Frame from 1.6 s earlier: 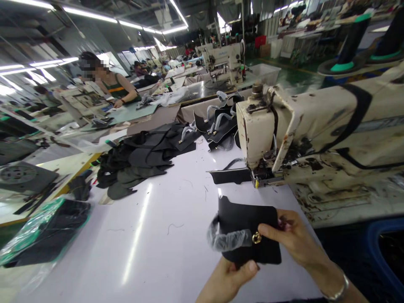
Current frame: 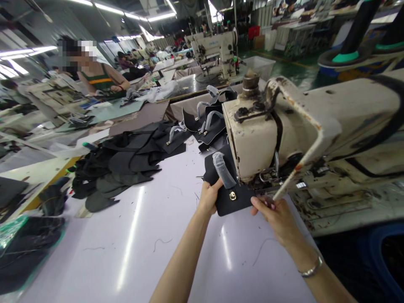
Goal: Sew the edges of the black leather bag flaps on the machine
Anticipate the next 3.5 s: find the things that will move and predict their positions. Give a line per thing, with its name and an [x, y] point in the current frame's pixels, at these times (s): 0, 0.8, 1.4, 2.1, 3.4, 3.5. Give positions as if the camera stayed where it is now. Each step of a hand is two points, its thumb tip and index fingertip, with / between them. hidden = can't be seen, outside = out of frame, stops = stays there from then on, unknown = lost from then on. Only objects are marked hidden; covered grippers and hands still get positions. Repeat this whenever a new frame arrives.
black leather flap with wrapped handle: [226, 185] [225, 176] [224, 175] [221, 176] [227, 212] [228, 212]
pink thread snips: [268, 202] [263, 197] [260, 197] [257, 196] [267, 202] [269, 202]
left hand: [227, 175]/[225, 174] [233, 174]/[229, 168] [230, 171]/[227, 167] [228, 176]/[224, 173] [236, 213]/[227, 210] [237, 213]/[227, 211]
right hand: [251, 199]/[254, 216] [248, 189]/[249, 204] [245, 186]/[244, 201] [242, 186]/[249, 203] [249, 197]/[252, 206] [251, 198]/[255, 210]

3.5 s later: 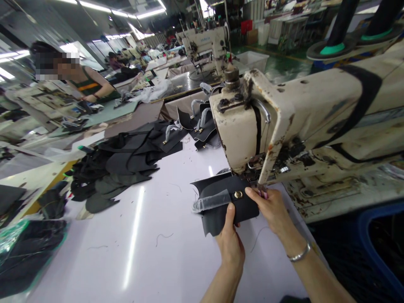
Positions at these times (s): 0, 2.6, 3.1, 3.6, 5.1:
black leather flap with wrapped handle: [206, 182] [202, 176] [200, 123] [204, 131] [204, 131]
pink thread snips: [263, 192] [231, 185] [250, 192] [271, 199] [268, 204]
left hand: [232, 204]/[224, 203] [203, 165]/[208, 169] [214, 144]/[220, 134] [252, 219]/[261, 218] [248, 206]/[256, 219]
right hand: [245, 189]/[250, 201] [230, 179]/[223, 180] unknown

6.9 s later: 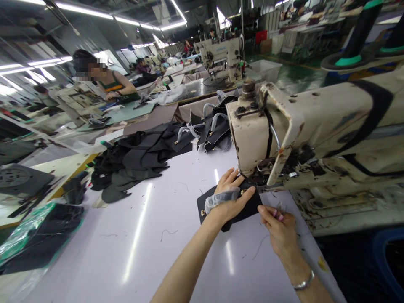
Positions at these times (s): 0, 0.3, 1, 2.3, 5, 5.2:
black leather flap with wrapped handle: [230, 207] [228, 206] [227, 207] [224, 195] [264, 228] [264, 226]
pink thread snips: [277, 215] [278, 212] [275, 207] hidden hidden [268, 197]
left hand: [252, 187]/[249, 184] [253, 186]/[251, 188] [252, 183]/[251, 185] [248, 186]/[243, 188] [247, 185]/[230, 183] unknown
right hand: [259, 206]/[263, 220] [258, 205]/[262, 218] [255, 200]/[260, 215] [251, 185]/[255, 202] [252, 191]/[259, 201] [252, 199]/[258, 206]

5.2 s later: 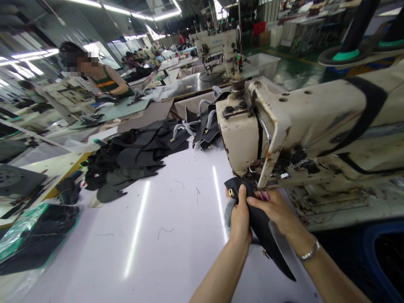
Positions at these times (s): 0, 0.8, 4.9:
black leather flap with wrapped handle: [259, 223] [251, 232] [245, 202]
pink thread snips: [263, 195] [264, 201] [266, 186]
right hand: [246, 197]/[252, 204] [245, 208]/[246, 201] [250, 182]/[253, 189]

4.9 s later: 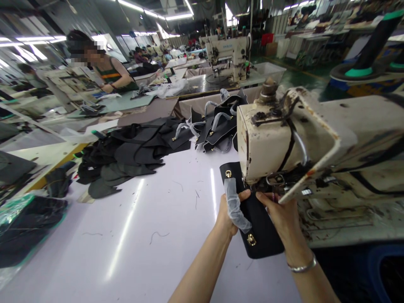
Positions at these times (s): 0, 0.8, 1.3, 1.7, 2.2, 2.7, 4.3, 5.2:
black leather flap with wrapped handle: [250, 212] [244, 205] [241, 200] [235, 197] [233, 195] [233, 195] [241, 200] [241, 199]
left hand: [252, 191]/[250, 188] [253, 188]/[251, 182] [252, 186]/[253, 183] [248, 181]/[249, 181] [245, 181]/[245, 178] [245, 182]/[248, 172] [251, 190]/[248, 181] [247, 186]/[232, 167]
right hand: [256, 191]/[257, 198] [254, 191]/[260, 205] [252, 191]/[261, 202] [251, 190]/[255, 199] [250, 190]/[251, 198] [250, 190]/[249, 198] [247, 196]/[250, 195] [247, 195]/[251, 194]

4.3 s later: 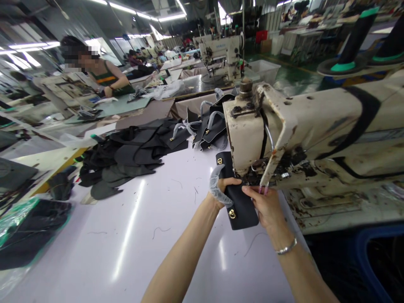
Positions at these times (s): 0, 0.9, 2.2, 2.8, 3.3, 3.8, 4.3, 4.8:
black leather flap with wrapped handle: [235, 192] [236, 191] [243, 196] [241, 194] [240, 191] [237, 188] [235, 186] [232, 178]
pink thread snips: [263, 189] [262, 188] hidden hidden hidden [266, 191] [270, 204] [264, 196]
left hand: [244, 182]/[242, 174] [241, 178]/[226, 162] [246, 183]/[241, 183] [247, 185]/[242, 185] [246, 182]/[241, 183] [243, 179]/[241, 172] [239, 176]/[238, 170] [235, 170]/[236, 167]
right hand: [241, 188]/[244, 188] [241, 186]/[245, 186] [258, 185]/[263, 186] unknown

